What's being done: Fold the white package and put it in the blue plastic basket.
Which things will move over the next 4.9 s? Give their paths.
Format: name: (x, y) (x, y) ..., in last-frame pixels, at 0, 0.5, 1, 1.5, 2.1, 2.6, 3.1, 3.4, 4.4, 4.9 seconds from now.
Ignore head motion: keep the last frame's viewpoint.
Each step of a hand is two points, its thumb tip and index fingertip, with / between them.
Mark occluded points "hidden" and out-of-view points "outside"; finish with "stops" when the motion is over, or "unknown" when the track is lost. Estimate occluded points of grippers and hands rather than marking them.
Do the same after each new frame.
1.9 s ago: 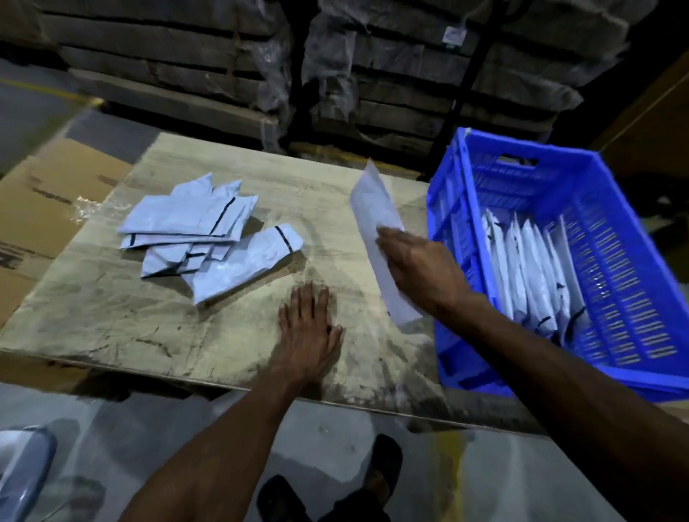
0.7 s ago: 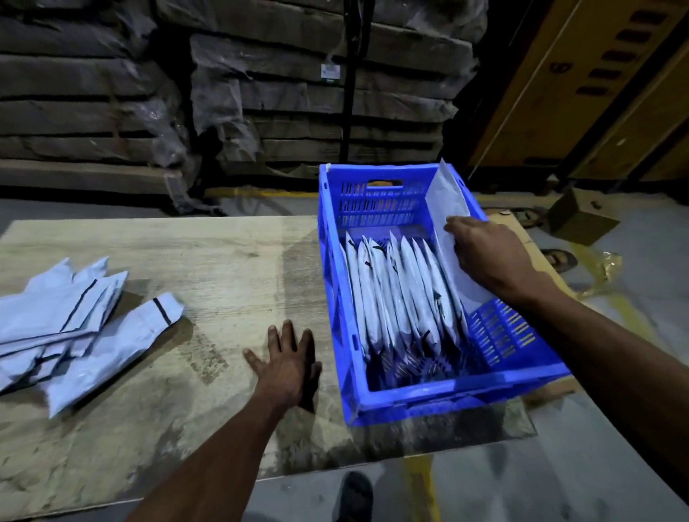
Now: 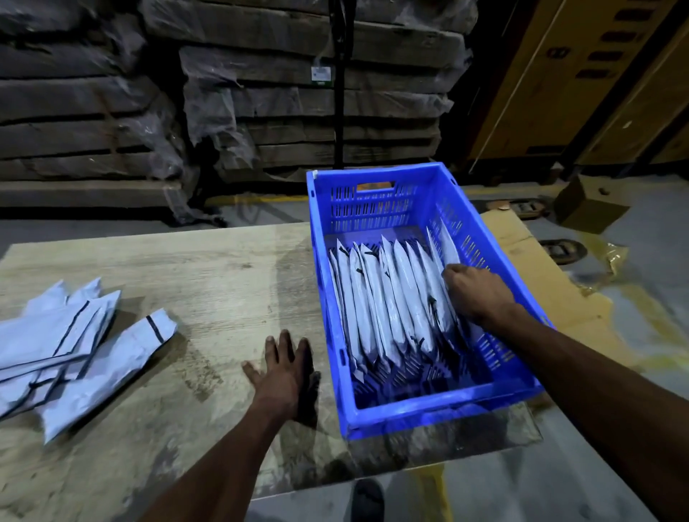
white package with black stripe: (108, 372) (108, 372) (108, 372) (108, 372) (113, 375) (178, 386) (176, 395) (184, 395) stops
left hand: (316, 371)/(304, 339) (311, 372)/(299, 340) (237, 400)/(224, 389) (138, 428)/(107, 392) (127, 430)/(108, 391) (173, 451)/(163, 402) (160, 418)/(162, 388) (176, 405)/(176, 374) (178, 413)/(171, 377) (154, 421)/(137, 385)
right hand: (459, 286)/(453, 282) (432, 270)/(427, 258) (265, 261)/(260, 252) (200, 374)/(178, 358) (141, 390)/(119, 356) (200, 414)/(194, 375) (184, 397)/(191, 370) (187, 400)/(188, 368) (195, 401)/(201, 366) (159, 412)/(176, 369)

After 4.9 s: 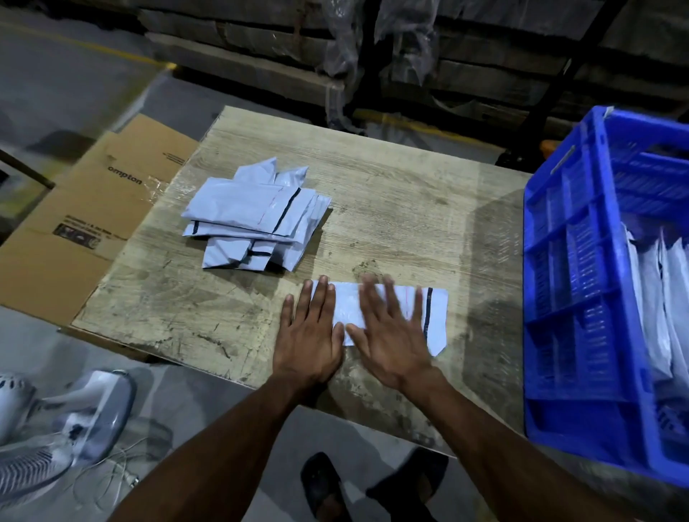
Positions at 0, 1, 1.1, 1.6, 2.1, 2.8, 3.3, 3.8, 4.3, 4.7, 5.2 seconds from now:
white package with black stripe: (375, 316) (383, 316) (382, 318) (374, 316) (372, 318) (375, 314) (376, 318) (376, 312) (384, 330) (377, 335) (375, 333)
left hand: (336, 325)/(326, 285) (376, 312)/(375, 284) (377, 311)/(378, 284) (344, 323)/(339, 287) (345, 326)/(341, 290) (354, 343)/(342, 296) (335, 335)/(339, 295) (342, 329)/(329, 286) (344, 332)/(338, 294) (345, 334)/(344, 300) (347, 336)/(345, 301)
right hand: (352, 322)/(366, 286) (391, 325)/(399, 291) (392, 325)/(400, 291) (388, 323)/(402, 288) (379, 332)/(387, 297) (375, 346)/(366, 307) (382, 355)/(366, 348) (411, 320)/(375, 301) (359, 348)/(339, 315) (356, 341)/(360, 305) (378, 338)/(378, 303)

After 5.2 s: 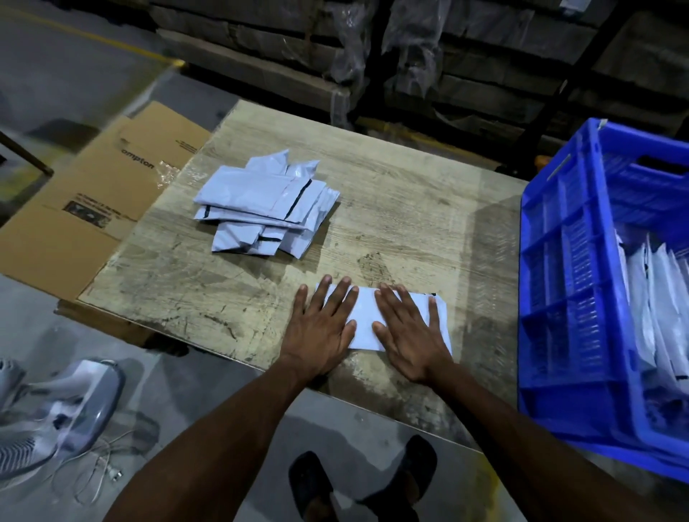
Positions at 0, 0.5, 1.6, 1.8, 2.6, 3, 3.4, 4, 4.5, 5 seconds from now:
white package with black stripe: (379, 320) (382, 320) (381, 320) (378, 320) (397, 312) (453, 258) (662, 194) outside outside outside
left hand: (351, 322)/(349, 290) (378, 317)/(379, 292) (366, 330)/(361, 296) (365, 332)/(360, 295) (353, 319)/(376, 283) (394, 317)/(375, 273) (454, 338)/(453, 299) (491, 331)/(494, 300) (502, 332)/(512, 302) (501, 330)/(511, 302)
right hand: (382, 325)/(382, 292) (395, 328)/(397, 298) (378, 332)/(377, 297) (383, 336)/(391, 301) (398, 351)/(386, 349) (471, 297)/(453, 266) (688, 214)/(678, 182) outside outside outside

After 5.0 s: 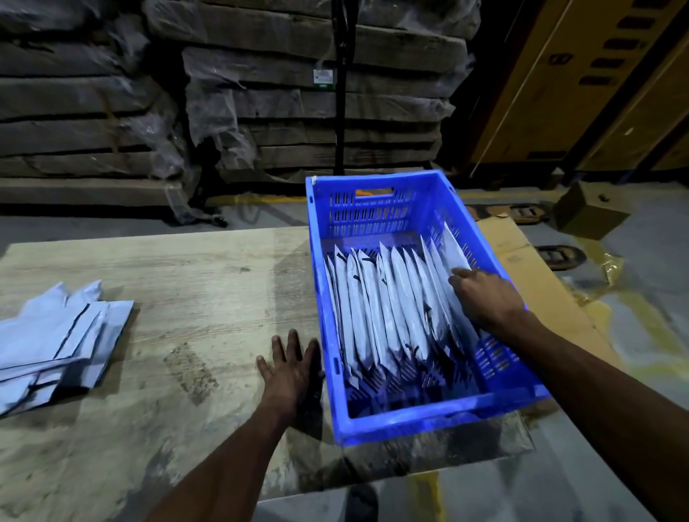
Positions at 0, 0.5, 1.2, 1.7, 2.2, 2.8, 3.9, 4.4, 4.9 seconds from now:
white package with black stripe: (41, 337) (41, 337) (41, 337) (41, 337) (41, 337) (32, 338) (171, 387) (186, 408) (189, 409)
left hand: (307, 367)/(312, 337) (313, 369)/(312, 339) (308, 371)/(311, 338) (270, 365)/(258, 333) (139, 395)/(126, 374) (34, 387)/(32, 376) (110, 429)/(129, 390) (145, 453)/(143, 415) (149, 425)/(147, 390)
right hand: (470, 290)/(460, 286) (463, 300)/(452, 293) (454, 299)/(446, 284) (356, 246)/(356, 227) (168, 341)/(162, 326) (89, 362)/(75, 344) (208, 403)/(215, 396) (212, 420)/(219, 405) (160, 423)/(165, 389)

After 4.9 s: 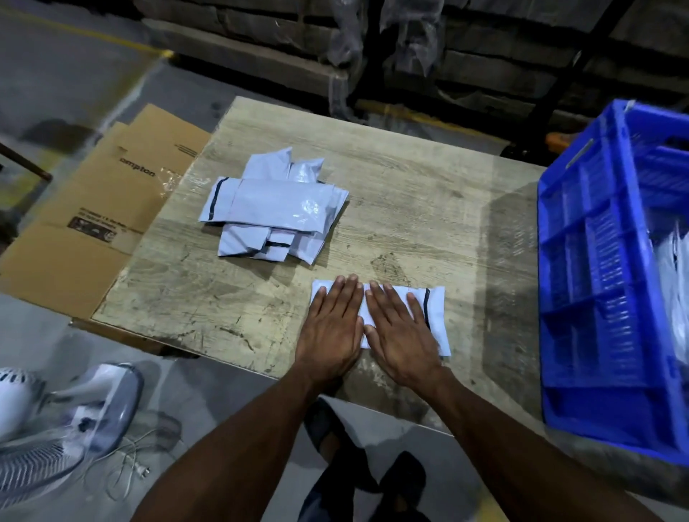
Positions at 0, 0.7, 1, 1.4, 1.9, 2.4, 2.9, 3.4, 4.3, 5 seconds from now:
white package with black stripe: (377, 316) (379, 316) (379, 318) (378, 315) (378, 317) (377, 316) (378, 309) (375, 291) (394, 296) (394, 298)
left hand: (357, 319)/(356, 285) (346, 326)/(339, 287) (344, 325)/(339, 289) (345, 328)/(340, 292) (353, 336)/(342, 293) (352, 337)/(344, 290) (323, 326)/(345, 297) (336, 295)/(337, 253) (373, 288)/(373, 264) (367, 300)/(368, 268)
right hand: (370, 323)/(373, 292) (397, 333)/(413, 296) (354, 326)/(357, 290) (398, 336)/(406, 299) (360, 335)/(364, 296) (371, 346)/(378, 325) (375, 350)/(365, 343) (413, 313)/(385, 303) (377, 306)/(376, 274) (400, 319)/(421, 280)

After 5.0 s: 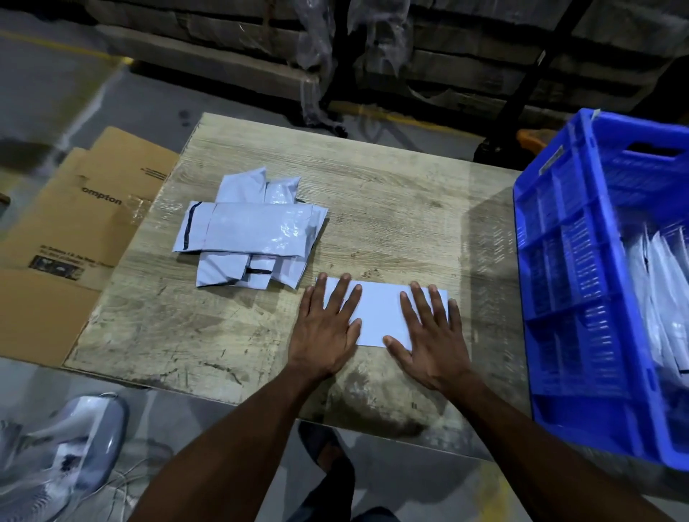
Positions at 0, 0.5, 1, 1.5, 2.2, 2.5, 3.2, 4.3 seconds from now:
white package with black stripe: (381, 314) (381, 313) (382, 310) (387, 277) (625, 231) outside outside outside
left hand: (355, 320)/(353, 286) (352, 321)/(352, 286) (338, 341)/(352, 303) (359, 321)/(339, 279) (534, 275)/(529, 241) (678, 300)/(673, 261) outside outside
right hand: (389, 337)/(407, 295) (377, 343)/(377, 314) (388, 349)/(378, 340) (415, 306)/(406, 302) (650, 231)/(631, 204) outside outside outside

